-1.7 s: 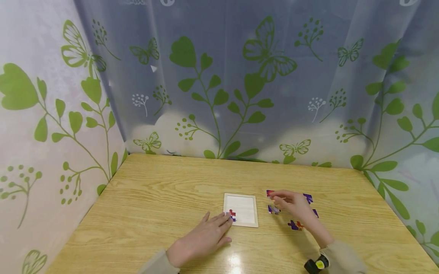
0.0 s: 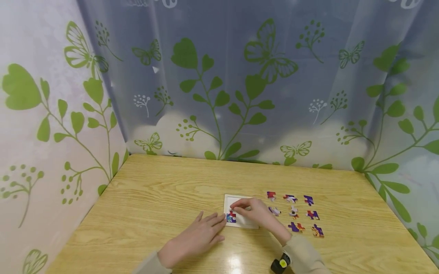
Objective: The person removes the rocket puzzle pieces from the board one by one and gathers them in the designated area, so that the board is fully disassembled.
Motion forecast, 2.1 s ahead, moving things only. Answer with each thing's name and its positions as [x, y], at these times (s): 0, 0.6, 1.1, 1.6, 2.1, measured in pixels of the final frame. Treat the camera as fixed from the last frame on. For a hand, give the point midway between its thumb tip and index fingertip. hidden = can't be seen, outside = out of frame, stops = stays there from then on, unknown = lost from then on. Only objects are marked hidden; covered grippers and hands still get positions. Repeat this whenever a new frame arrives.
red and blue puzzle piece: [231, 217] [231, 216] [233, 213] [242, 209] [257, 205]
right hand: [232, 204] [230, 205] [233, 205] [241, 200] [255, 196]

